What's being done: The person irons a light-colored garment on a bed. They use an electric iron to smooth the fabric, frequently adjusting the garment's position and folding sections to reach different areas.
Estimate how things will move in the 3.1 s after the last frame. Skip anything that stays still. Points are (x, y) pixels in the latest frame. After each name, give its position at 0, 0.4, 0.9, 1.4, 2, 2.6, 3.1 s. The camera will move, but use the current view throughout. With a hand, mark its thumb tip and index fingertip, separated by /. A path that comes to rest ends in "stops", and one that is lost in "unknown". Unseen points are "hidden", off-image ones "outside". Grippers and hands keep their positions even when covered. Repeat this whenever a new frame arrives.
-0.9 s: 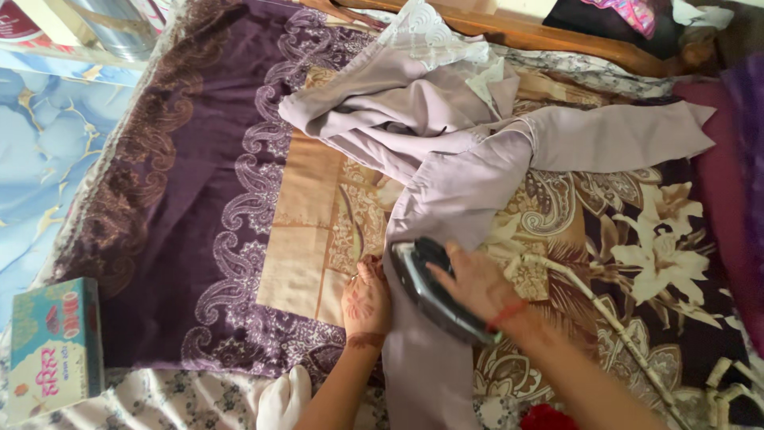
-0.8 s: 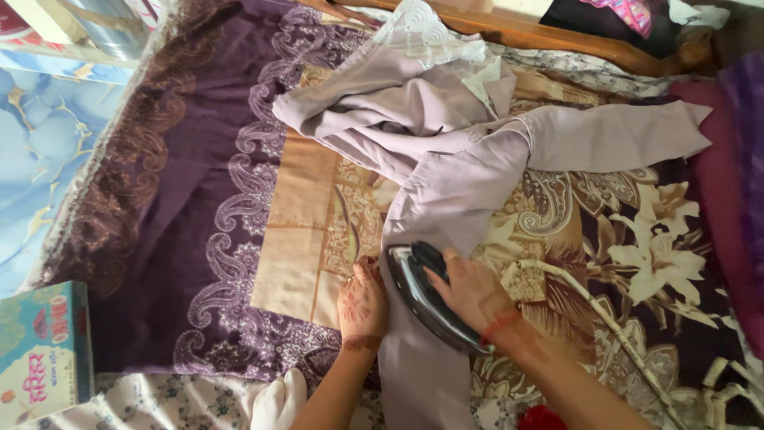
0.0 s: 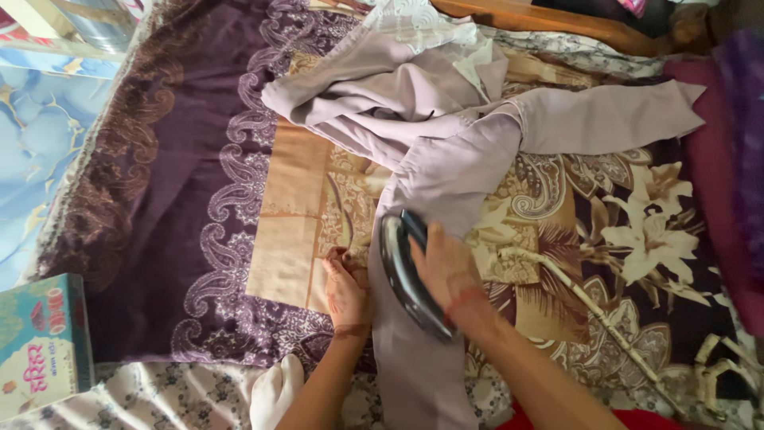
black and silver electric iron: (413, 274) (416, 301) (416, 246) (428, 361) (450, 350) (446, 319) (416, 273)
left hand: (348, 258)/(346, 249) (348, 263)/(340, 247) (343, 262)/(336, 250) (371, 228)/(356, 215) (432, 170)/(423, 174) (347, 202)/(350, 190) (340, 234)/(348, 226)
right hand: (412, 240)/(433, 238) (417, 278)/(433, 276) (404, 209)/(422, 209) (413, 373)/(424, 346) (455, 374)/(461, 343) (438, 318)/(450, 285) (417, 241)/(431, 243)

